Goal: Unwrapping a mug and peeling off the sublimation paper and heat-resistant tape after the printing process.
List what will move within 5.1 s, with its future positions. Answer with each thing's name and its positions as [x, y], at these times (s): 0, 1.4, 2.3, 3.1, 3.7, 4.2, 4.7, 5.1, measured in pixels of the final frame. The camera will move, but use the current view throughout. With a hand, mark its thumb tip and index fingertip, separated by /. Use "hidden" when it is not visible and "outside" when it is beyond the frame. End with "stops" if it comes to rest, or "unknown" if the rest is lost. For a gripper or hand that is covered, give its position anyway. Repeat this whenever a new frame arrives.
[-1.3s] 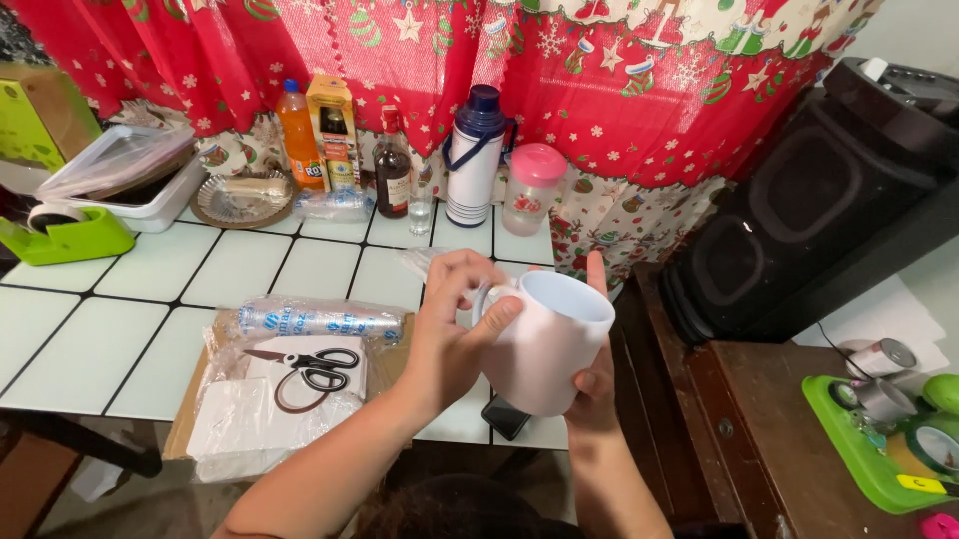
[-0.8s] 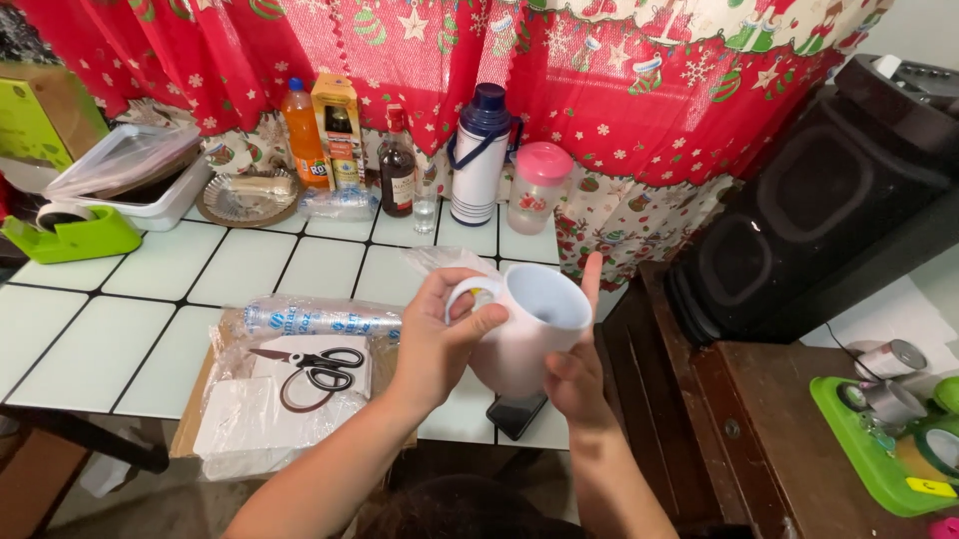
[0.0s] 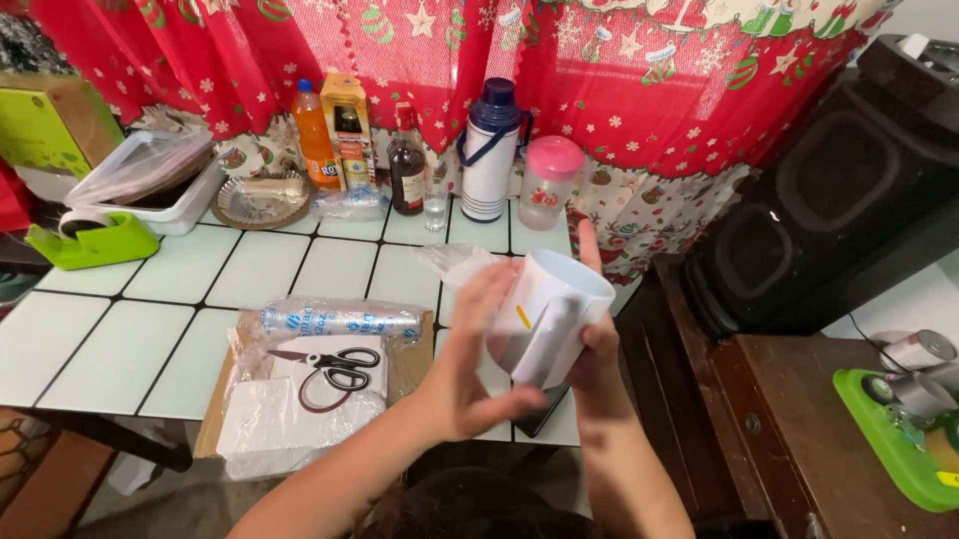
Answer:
white mug wrapped in sublimation paper: [545, 319] [547, 329] [523, 301] [540, 305] [543, 304] [541, 292] [525, 282] [534, 273]
left hand: [538, 403]/[509, 279] [533, 364]/[546, 321] [488, 308]/[497, 259] [510, 310]/[510, 262] [545, 342]/[510, 255] [533, 355]/[504, 237] [526, 343]/[505, 245] [543, 338]/[484, 249]
right hand: [589, 328]/[587, 226] [540, 291]/[550, 225] [529, 293]/[622, 220] [534, 305]/[636, 233] [541, 311]/[622, 238] [543, 272]/[604, 211] [519, 259]/[586, 202] [563, 252]/[569, 200]

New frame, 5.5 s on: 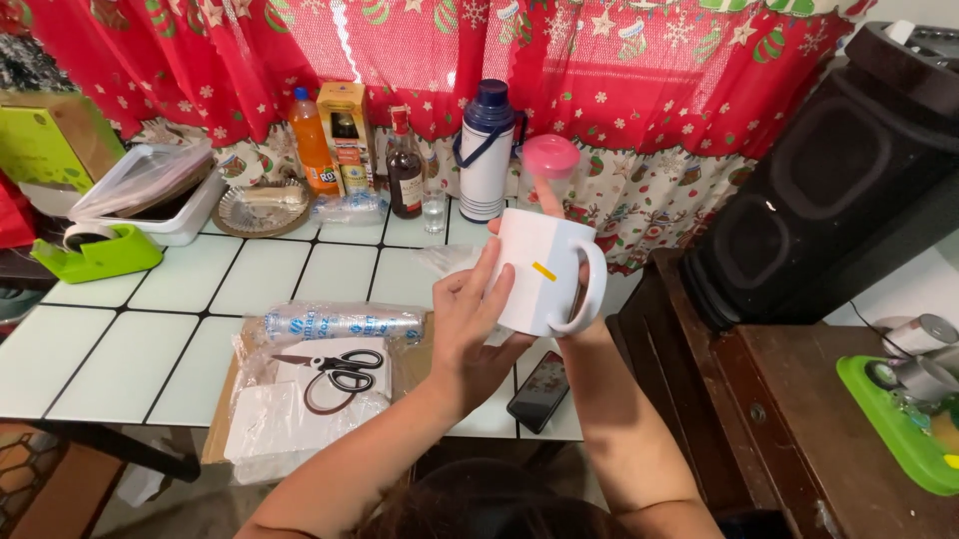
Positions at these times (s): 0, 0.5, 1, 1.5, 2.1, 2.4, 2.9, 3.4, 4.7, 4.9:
white mug wrapped in sublimation paper: [542, 274] [516, 251] [520, 247] [540, 264] [492, 256] [484, 263] [494, 273] [511, 275] [523, 277] [521, 275]
left hand: [542, 320]/[507, 264] [504, 299]/[466, 248] [490, 299]/[463, 282] [513, 338]/[520, 331] [466, 330]/[459, 321] [462, 316]/[415, 279] [470, 287]/[481, 259] [480, 280]/[513, 262] [485, 296]/[478, 310] [485, 292]/[478, 306]
right hand: [591, 273]/[533, 178] [517, 237]/[581, 184] [545, 239]/[565, 180] [594, 266]/[496, 158] [529, 254]/[474, 164] [466, 258]/[546, 181] [491, 263]/[555, 198] [507, 266]/[574, 203] [513, 291]/[594, 210] [511, 279]/[585, 208]

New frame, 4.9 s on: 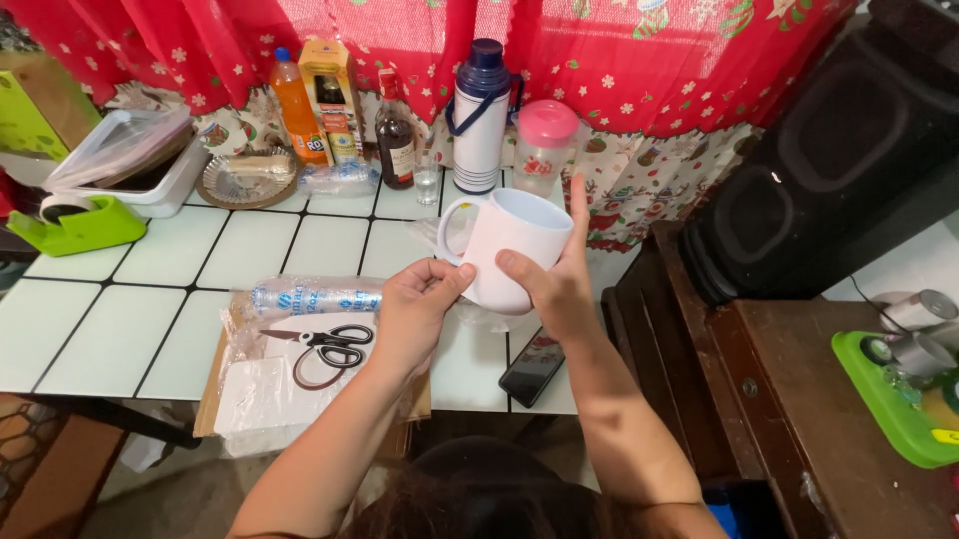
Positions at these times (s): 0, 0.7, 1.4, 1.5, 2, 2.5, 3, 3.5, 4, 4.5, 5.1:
white mug wrapped in sublimation paper: [511, 250] [497, 236] [491, 252] [493, 256] [507, 262] [487, 284] [483, 286] [503, 283] [510, 288] [509, 295] [509, 301]
left hand: [473, 267]/[467, 282] [443, 240]/[443, 238] [439, 238]/[495, 232] [441, 236]/[500, 230] [462, 257]/[449, 237] [438, 268]/[455, 229] [434, 253]/[446, 249] [449, 253]/[450, 257] [475, 261]/[464, 266] [475, 271]/[465, 272] [481, 272]/[471, 277]
right hand: [499, 255]/[580, 178] [489, 216]/[558, 172] [497, 234]/[548, 173] [498, 246]/[553, 173] [512, 254]/[572, 181] [456, 302]/[566, 202] [460, 295]/[557, 201] [508, 279]/[553, 195] [540, 292]/[552, 198] [546, 305]/[550, 197] [541, 326]/[549, 209]

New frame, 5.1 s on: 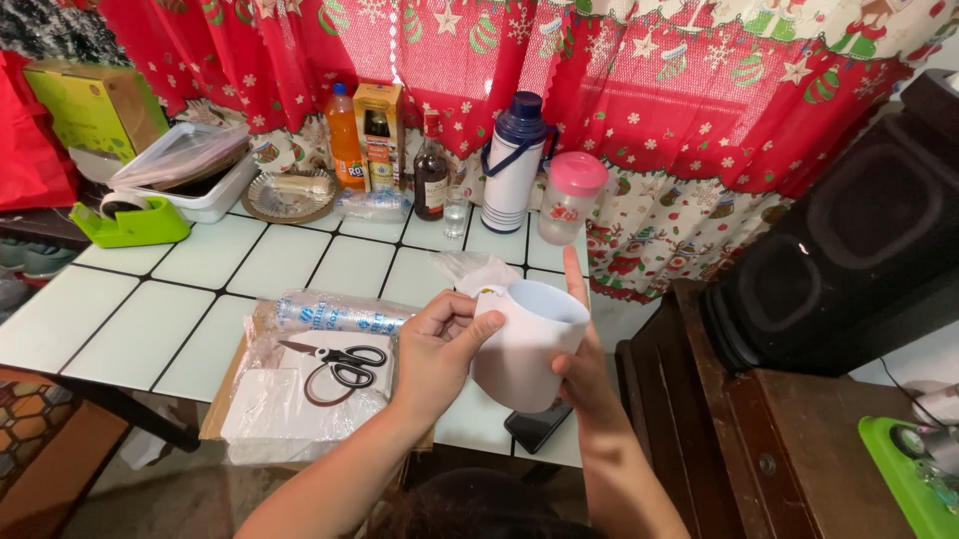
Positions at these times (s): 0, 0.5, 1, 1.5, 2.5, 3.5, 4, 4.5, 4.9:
white mug wrapped in sublimation paper: [524, 343] [535, 346] [542, 318] [508, 328] [494, 334] [501, 332] [516, 329] [536, 364] [526, 370]
left hand: [500, 312]/[489, 315] [524, 322]/[495, 305] [528, 357]/[505, 282] [512, 355]/[490, 282] [450, 315]/[524, 301] [462, 313]/[528, 302] [508, 329]/[535, 296] [532, 377]/[519, 307] [510, 361]/[490, 287]
right hand: [554, 372]/[571, 258] [554, 370]/[572, 253] [537, 333]/[615, 252] [574, 318]/[598, 264] [555, 311]/[582, 258] [542, 315]/[573, 261] [558, 306]/[578, 255] [603, 343]/[552, 276] [600, 340]/[538, 287]

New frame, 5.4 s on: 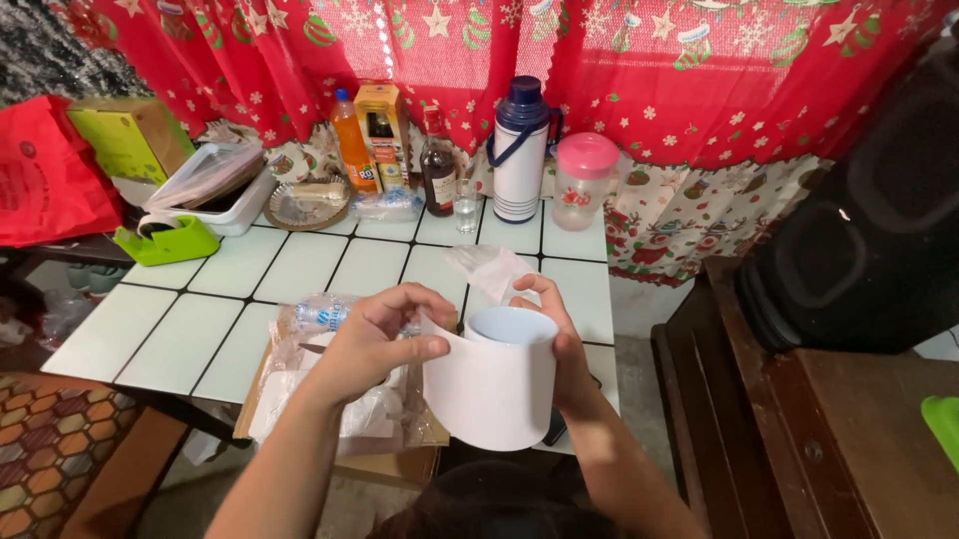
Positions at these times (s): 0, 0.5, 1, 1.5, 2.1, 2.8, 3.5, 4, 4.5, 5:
white mug wrapped in sublimation paper: [499, 376] [497, 382] [498, 378] [498, 377] [495, 386] [498, 394] [493, 397] [487, 392] [482, 376] [493, 353]
left hand: [454, 351]/[454, 310] [471, 368]/[471, 333] [470, 356]/[471, 342] [470, 351]/[473, 343] [469, 360]/[470, 348] [470, 367]/[466, 352] [468, 371]/[463, 356] [455, 358]/[454, 348] [445, 329]/[440, 292] [445, 323]/[451, 301]
right hand: [571, 344]/[516, 292] [573, 354]/[516, 291] [570, 349]/[512, 289] [570, 345]/[514, 289] [570, 353]/[509, 297] [572, 362]/[514, 305] [566, 365]/[509, 306] [546, 382]/[516, 305] [504, 378]/[530, 305] [502, 354]/[553, 298]

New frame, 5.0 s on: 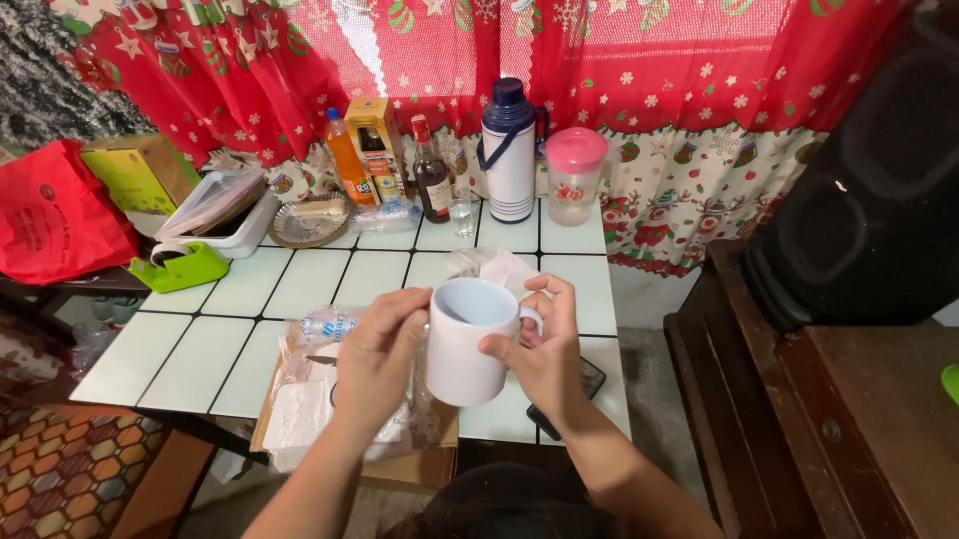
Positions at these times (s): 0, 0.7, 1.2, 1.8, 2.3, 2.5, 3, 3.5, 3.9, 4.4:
white mug wrapped in sublimation paper: [470, 341] [518, 355] [483, 330] [492, 326] [488, 335] [486, 337] [481, 333] [471, 306] [472, 339] [461, 344]
left hand: [421, 315]/[426, 294] [541, 400]/[472, 310] [507, 365]/[423, 295] [472, 351]/[457, 303] [467, 344]/[453, 321] [463, 347]/[444, 311] [480, 339]/[428, 345] [456, 316]/[427, 313] [463, 345]/[429, 335] [455, 372]/[426, 359]
right hand: [479, 342]/[530, 285] [581, 333]/[536, 280] [516, 302]/[543, 263] [515, 328]/[549, 257] [521, 338]/[537, 256] [516, 349]/[531, 256] [486, 340]/[546, 258] [473, 291]/[520, 230] [517, 291]/[509, 271] [524, 306]/[516, 302]

